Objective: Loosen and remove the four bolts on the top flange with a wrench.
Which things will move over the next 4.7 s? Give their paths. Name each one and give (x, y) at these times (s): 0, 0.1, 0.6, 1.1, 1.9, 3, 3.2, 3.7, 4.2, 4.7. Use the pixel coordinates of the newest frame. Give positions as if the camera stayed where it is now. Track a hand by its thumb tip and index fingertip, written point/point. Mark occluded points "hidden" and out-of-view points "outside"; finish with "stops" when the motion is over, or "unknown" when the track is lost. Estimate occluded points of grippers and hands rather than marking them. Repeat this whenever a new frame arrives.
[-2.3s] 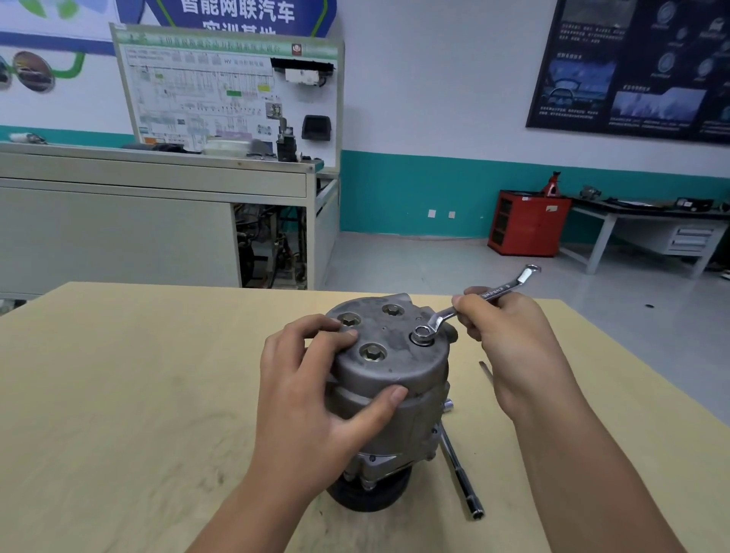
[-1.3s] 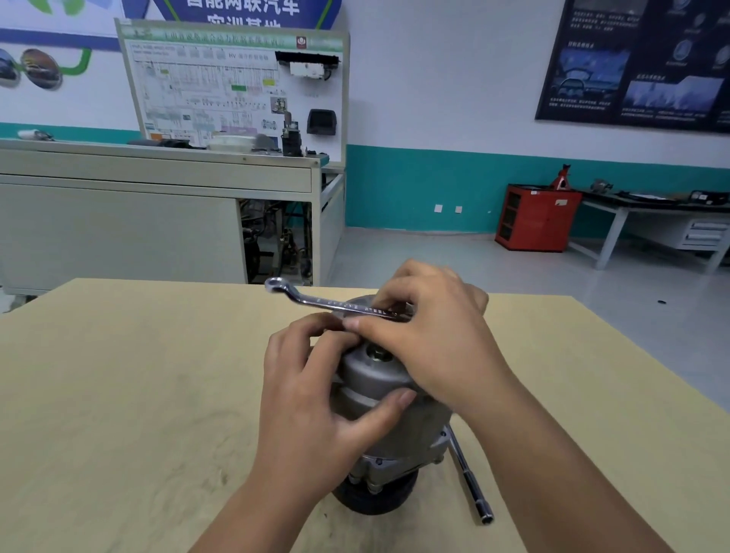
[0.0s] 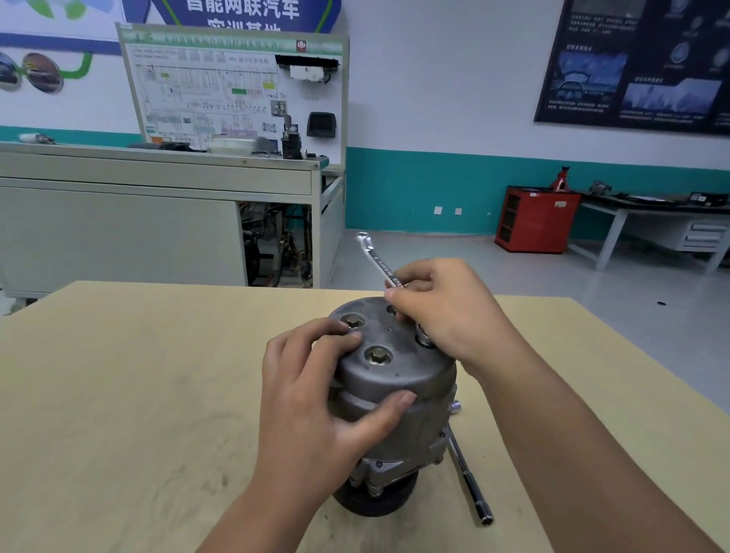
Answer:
chrome offset ring wrench: (391, 279) (368, 287) (370, 336) (494, 377) (399, 280) (457, 290) (449, 289) (355, 317) (478, 369) (459, 287)
dark hex flange bolt: (424, 337) (425, 338) (428, 338) (433, 339) hidden (425, 333) (424, 335) (428, 341) (434, 349) (424, 331)
left hand: (408, 385)/(363, 337) (409, 383)/(364, 337) (410, 388)/(368, 326) (411, 389)/(392, 337) (440, 415)/(408, 352) (439, 418)/(406, 351) (439, 417)/(406, 350) (439, 416)/(408, 345) (438, 408)/(412, 345) (439, 421)/(407, 354)
right hand: (381, 288)/(379, 299) (357, 294)/(366, 297) (383, 330)/(376, 326) (475, 345)/(440, 332) (382, 287)/(379, 287) (445, 266)/(437, 285) (424, 267)/(423, 295) (345, 322)/(362, 331) (463, 350)/(440, 330) (446, 266)/(439, 276)

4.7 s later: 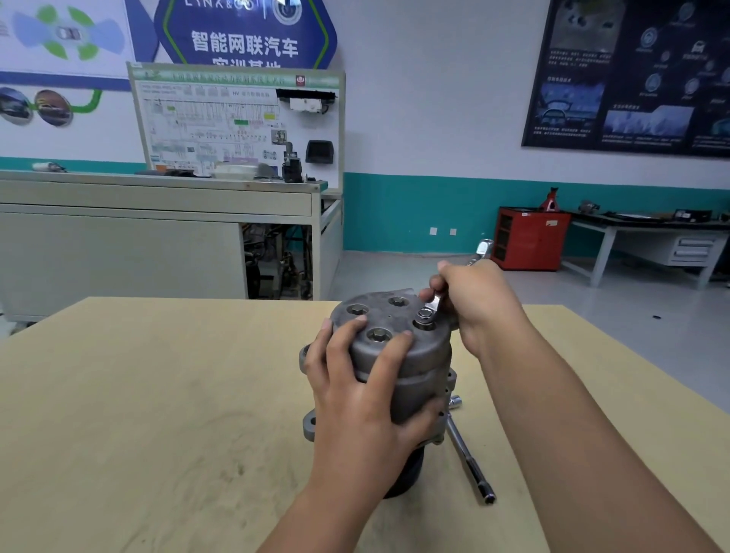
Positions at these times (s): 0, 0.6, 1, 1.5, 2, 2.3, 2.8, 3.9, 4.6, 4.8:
chrome offset ring wrench: (454, 280) (386, 275) (387, 321) (521, 319) (504, 300) (537, 282) (537, 309) (493, 329) (453, 358) (471, 343)
dark hex flange bolt: (424, 322) (426, 322) (426, 323) (428, 323) (432, 320) (432, 320) (436, 305) (250, 432) stops
left hand: (441, 395)/(410, 334) (442, 399)/(388, 333) (445, 395)/(382, 331) (443, 400)/(382, 336) (428, 361)/(380, 334) (424, 299)/(414, 283) (430, 276)/(444, 286) (248, 383)/(248, 384) (427, 376)/(371, 309) (437, 371)/(370, 319)
right hand: (442, 263)/(436, 271) (370, 284)/(383, 289) (384, 316)/(396, 313) (457, 263)/(437, 269) (462, 303)/(459, 306) (500, 273)/(489, 278) (492, 295)/(489, 302) (438, 312)/(447, 317) (401, 334)/(402, 340) (412, 326)/(422, 329)

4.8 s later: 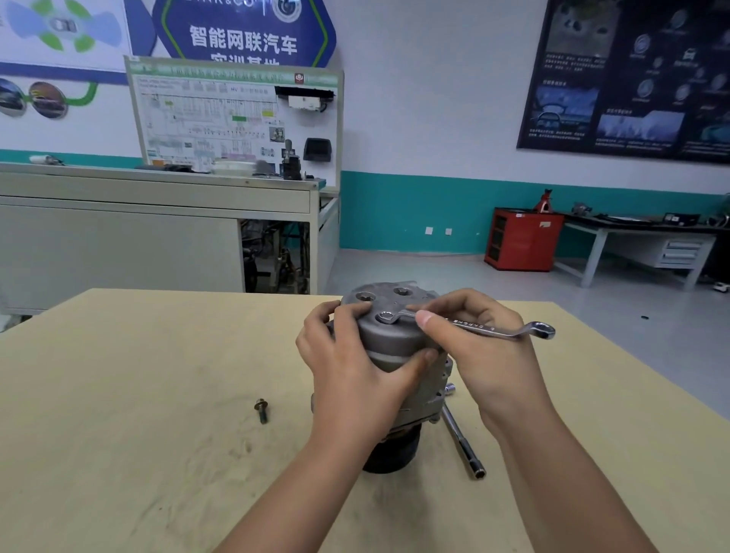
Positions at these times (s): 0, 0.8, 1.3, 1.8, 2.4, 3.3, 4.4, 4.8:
chrome offset ring wrench: (465, 326) (457, 301) (433, 286) (373, 270) (333, 342) (473, 299) (324, 292) (317, 319)
dark hex flange bolt: (387, 318) (390, 317) (394, 317) hidden hidden (400, 312) hidden hidden
left hand: (434, 353)/(373, 306) (436, 356)/(400, 314) (433, 356)/(394, 313) (421, 354)/(359, 310) (376, 329)/(357, 316) (417, 344)/(356, 305) (406, 352)/(401, 326) (389, 363)/(374, 323)
right hand: (412, 311)/(421, 313) (461, 293)/(462, 292) (408, 280)/(439, 254) (372, 283)/(355, 265) (366, 327)/(351, 310) (431, 293)/(468, 277) (301, 285)/(319, 293) (300, 317)/(310, 311)

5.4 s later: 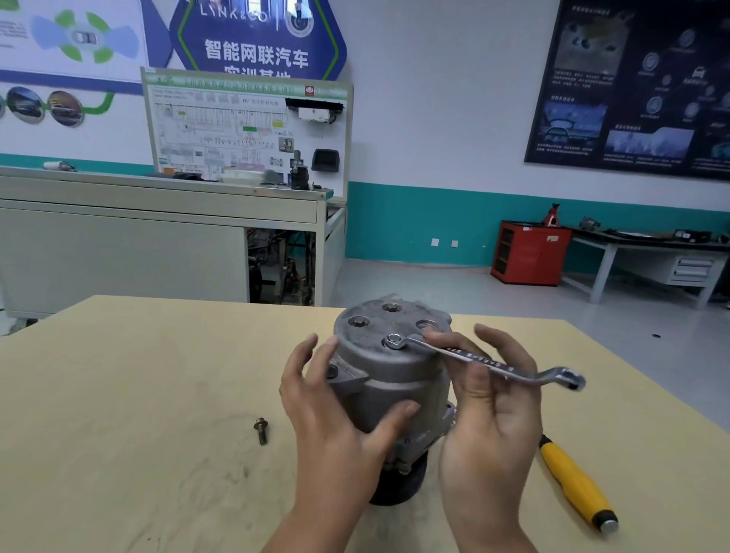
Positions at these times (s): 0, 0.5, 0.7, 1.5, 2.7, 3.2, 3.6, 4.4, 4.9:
chrome offset ring wrench: (479, 360) (448, 304) (425, 307) (380, 362) (352, 304) (427, 379) (506, 342) (340, 314) (499, 370)
dark hex flange bolt: (394, 342) (398, 336) (412, 345) hidden hidden (412, 342) stops
left hand: (412, 399)/(346, 330) (415, 418)/(371, 368) (422, 422)/(376, 372) (420, 414)/(373, 341) (425, 425)/(383, 366) stops
right hand: (473, 351)/(472, 322) (456, 300)/(437, 291) (418, 300)/(420, 298) (375, 344)/(369, 331) (357, 313)/(378, 321) (415, 339)/(405, 324) (491, 331)/(458, 326) (343, 320)/(362, 323) (473, 336)/(436, 323)

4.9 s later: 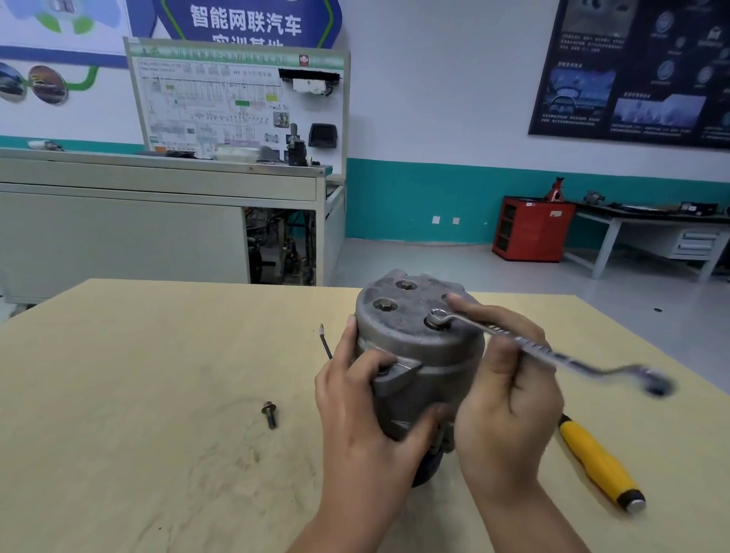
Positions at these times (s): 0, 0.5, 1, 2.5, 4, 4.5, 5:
chrome offset ring wrench: (538, 350) (450, 275) (351, 289) (373, 323) (375, 321) (514, 281) (435, 257)
right hand: (509, 313)/(463, 299) (419, 262)/(427, 287) (377, 294)/(381, 299) (385, 308)/(391, 295) (402, 304)/(410, 288) (484, 266)/(469, 277) (426, 253)/(417, 269)

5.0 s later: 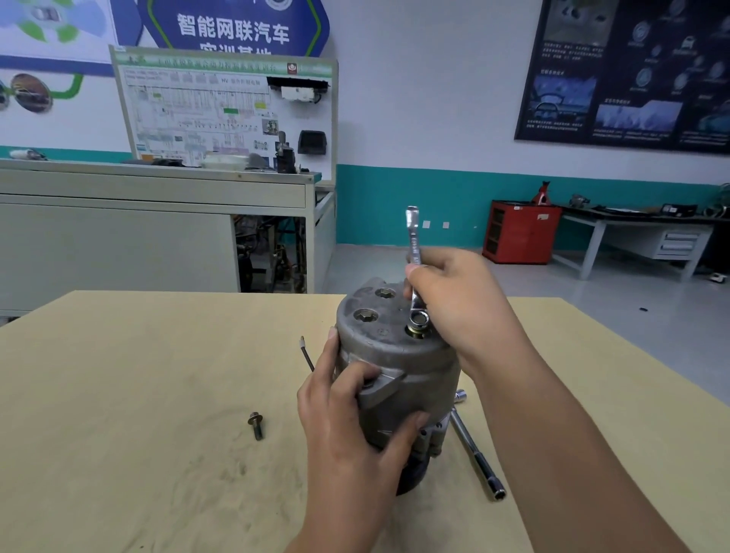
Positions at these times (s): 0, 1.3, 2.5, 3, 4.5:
chrome offset ring wrench: (415, 266) (474, 276) (471, 283) (485, 275) (470, 312)
dark hex flange bolt: (417, 328) (418, 328) (417, 327) (401, 324) hidden
left hand: (427, 419)/(388, 362) (427, 418)/(386, 362) (432, 322)/(433, 313) (410, 322)/(411, 320) (239, 394)/(242, 401)
right hand: (407, 262)/(398, 278) (466, 271)/(445, 263) (455, 273)/(463, 277) (484, 270)/(475, 266) (468, 299)/(441, 297)

